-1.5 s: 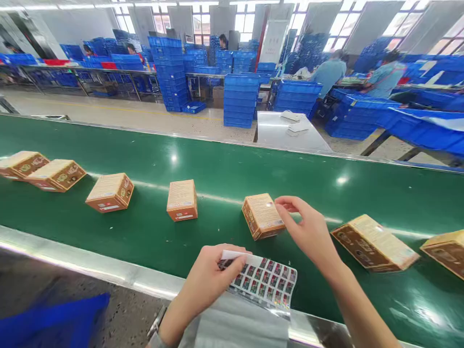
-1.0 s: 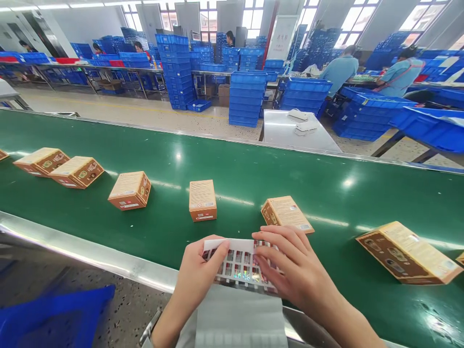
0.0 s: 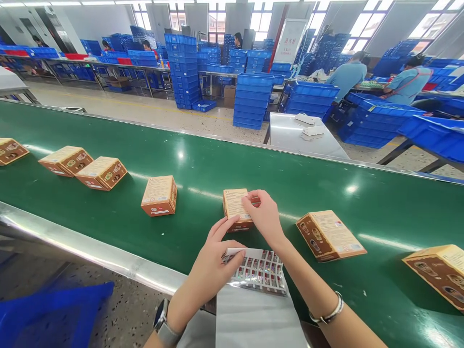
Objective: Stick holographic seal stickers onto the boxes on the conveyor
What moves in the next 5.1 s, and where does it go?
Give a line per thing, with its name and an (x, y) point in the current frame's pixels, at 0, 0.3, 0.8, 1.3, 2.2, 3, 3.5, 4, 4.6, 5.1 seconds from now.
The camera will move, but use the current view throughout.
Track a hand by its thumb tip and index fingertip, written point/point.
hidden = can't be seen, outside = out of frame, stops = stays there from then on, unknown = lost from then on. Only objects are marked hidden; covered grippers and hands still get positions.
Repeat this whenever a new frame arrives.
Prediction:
holographic sticker sheet: (254, 272) (256, 274) (250, 269) (233, 266) (239, 284) (264, 295) (246, 269) (237, 266) (231, 264) (233, 265)
holographic seal sticker: (244, 197) (248, 195) hidden hidden (364, 232) (364, 232) (364, 232) (364, 232) (364, 232) hidden
holographic seal sticker: hidden hidden hidden (252, 222) (222, 205) (327, 231) stops
holographic seal sticker: hidden hidden hidden hidden hidden hidden hidden hidden (259, 246) (231, 193)
left hand: (240, 250)/(251, 254) (242, 252)/(253, 257) (230, 242)/(234, 252) (213, 245)/(218, 255) (225, 257)/(234, 266) (246, 265)/(254, 273) (230, 247)/(233, 262) (224, 244)/(226, 258) (215, 239)/(219, 250) (220, 242)/(225, 253)
right hand: (243, 196)/(248, 200) (248, 192)/(255, 188) (272, 247)/(263, 243) (260, 223)/(254, 225) (229, 199)/(230, 203) (263, 202)/(261, 200) (277, 254)/(270, 249) (270, 249)/(263, 246) (263, 248)/(260, 252) (231, 191)/(230, 193)

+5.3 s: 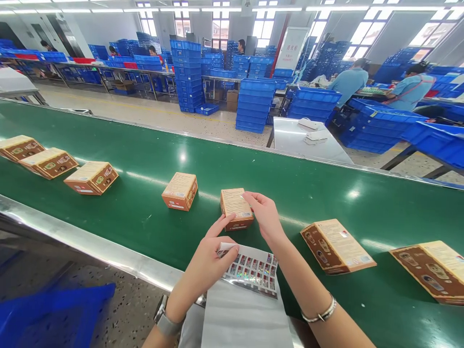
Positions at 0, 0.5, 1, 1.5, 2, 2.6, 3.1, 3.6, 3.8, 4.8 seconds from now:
holographic sticker sheet: (249, 271) (265, 280) (267, 275) (256, 264) (251, 261) (248, 262) (252, 261) (268, 284) (296, 282) (330, 287)
holographic seal sticker: (243, 196) (260, 200) outside stops
holographic seal sticker: hidden hidden hidden hidden hidden hidden (298, 239) (338, 211) (327, 201) (407, 223)
left hand: (236, 245)/(241, 257) (252, 253)/(258, 267) (251, 248)/(257, 262) (236, 239)/(239, 257) (234, 236)/(239, 227) (232, 235)/(238, 233) (236, 235)/(242, 237) (252, 245)/(258, 258) (286, 252)/(292, 270) (315, 252)/(319, 269)
right hand: (244, 193)/(242, 197) (256, 198)/(259, 200) (281, 201)/(277, 201) (287, 249)/(282, 244) (292, 251)/(282, 246) (285, 247)/(281, 248) (296, 251)/(282, 243) (320, 220)/(315, 221) (304, 201)/(298, 205) (352, 208)/(352, 201)

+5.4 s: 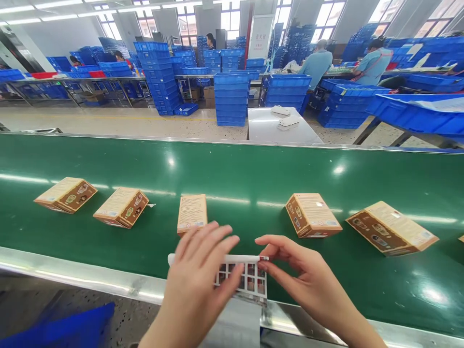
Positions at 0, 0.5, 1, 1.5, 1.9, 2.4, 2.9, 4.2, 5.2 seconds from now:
holographic sticker sheet: (233, 279) (227, 290) (227, 290) (226, 281) (232, 284) (246, 285) (241, 299) (240, 303) (263, 290)
holographic seal sticker: hidden hidden (242, 257) (255, 212) (263, 211) (278, 209) (297, 213) stops
holographic seal sticker: hidden hidden hidden hidden hidden hidden hidden (267, 265) (297, 210)
left hand: (229, 254)/(233, 239) (234, 264)/(238, 272) (232, 262)/(232, 276) (241, 265)/(237, 276) (253, 268)/(251, 278) (270, 272)/(267, 284) (259, 277)/(256, 267) (254, 274)/(252, 290) (278, 270)/(271, 277)
right hand: (263, 260)/(255, 244) (255, 263)/(246, 249) (257, 261)/(245, 259) (260, 210)/(257, 211) (265, 209)/(265, 211) (280, 203)/(289, 196) (263, 274)/(254, 253) (266, 267)/(268, 275) (296, 209)/(292, 210)

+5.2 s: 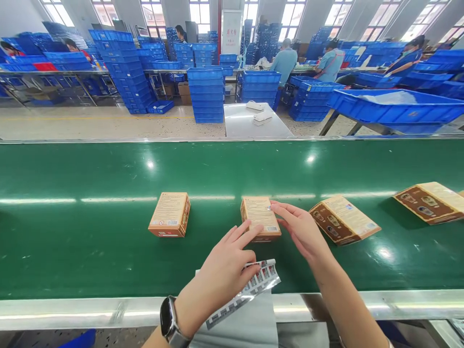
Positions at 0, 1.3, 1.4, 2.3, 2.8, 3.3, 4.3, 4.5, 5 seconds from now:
holographic sticker sheet: (245, 290) (249, 286) (249, 286) (240, 268) (249, 270) (244, 281) (233, 286) (241, 292) (258, 277)
holographic seal sticker: (270, 206) (317, 204) (317, 204) (317, 204) (317, 204) (317, 204) hidden hidden hidden
holographic seal sticker: hidden hidden (269, 251) (254, 201) (261, 201) (315, 202) stops
holographic seal sticker: hidden hidden hidden hidden hidden hidden hidden (247, 232) (256, 228)
left hand: (259, 267)/(252, 275) (262, 255)/(253, 267) (261, 258)/(253, 268) (245, 258)/(243, 266) (254, 259)/(252, 267) (253, 260)/(250, 267) (242, 284)/(239, 269) (247, 292)/(245, 272) (235, 269)/(238, 281)
right hand: (270, 204)/(268, 206) (275, 250)/(266, 249) (274, 246)/(266, 252) (256, 198)/(255, 203) (263, 197)/(270, 198) (258, 260)/(255, 244) (269, 257)/(267, 263) (260, 272)/(247, 233) (270, 255)/(256, 229)

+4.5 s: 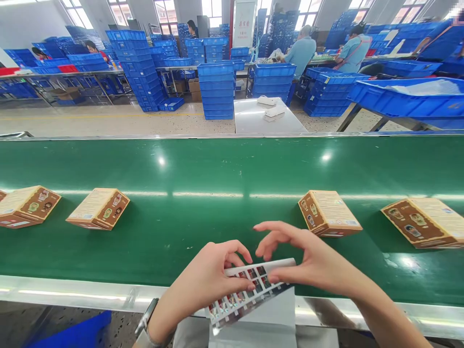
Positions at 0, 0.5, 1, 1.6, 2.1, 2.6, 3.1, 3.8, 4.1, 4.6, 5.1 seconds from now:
holographic sticker sheet: (248, 289) (265, 275) (262, 274) (262, 276) (259, 267) (247, 265) (214, 272) (220, 263) (226, 267) (244, 275) (248, 265)
holographic seal sticker: (255, 229) (273, 224) (270, 220) (263, 226) (264, 217) (251, 220) (227, 207) (179, 201) (191, 201) (218, 199) (320, 220)
left hand: (254, 290)/(252, 269) (242, 265)/(245, 277) (246, 265)/(245, 273) (250, 268)/(249, 265) (239, 254)/(240, 266) (242, 253)/(245, 265) (198, 260)/(203, 270) (212, 252)/(220, 253) (217, 257)/(226, 259) (237, 262)/(244, 266) (241, 252)/(248, 259)
right hand: (267, 271)/(255, 230) (279, 254)/(265, 227) (279, 261)/(259, 221) (276, 260)/(258, 227) (278, 251)/(263, 218) (266, 253)/(251, 222) (253, 226)/(244, 207) (223, 194)/(221, 197) (228, 196)/(230, 199) (244, 196)/(245, 201) (270, 193)/(270, 185)

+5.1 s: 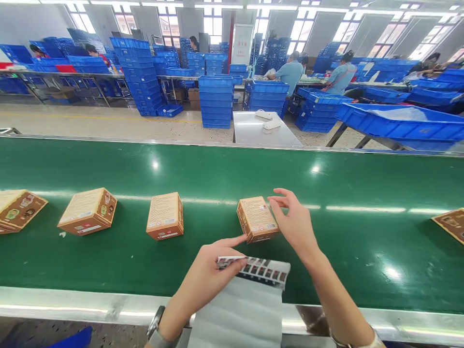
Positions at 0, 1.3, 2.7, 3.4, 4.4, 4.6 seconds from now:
holographic sticker sheet: (253, 272) (218, 271) (220, 264) (208, 266) (229, 262) (219, 265)
holographic seal sticker: hidden (212, 207) (308, 215) stops
holographic seal sticker: hidden hidden (219, 252) (193, 205) (225, 207) (225, 207)
left hand: (246, 259)/(252, 266) (208, 261)/(216, 267) (217, 252)/(219, 267) (197, 254)/(205, 260) (213, 256)/(226, 258) (209, 256)/(220, 261)
right hand: (272, 200)/(272, 193) (214, 204)/(214, 207) (237, 248)/(228, 254) (200, 201)/(202, 207) (233, 206)/(229, 203) (227, 243)/(221, 244)

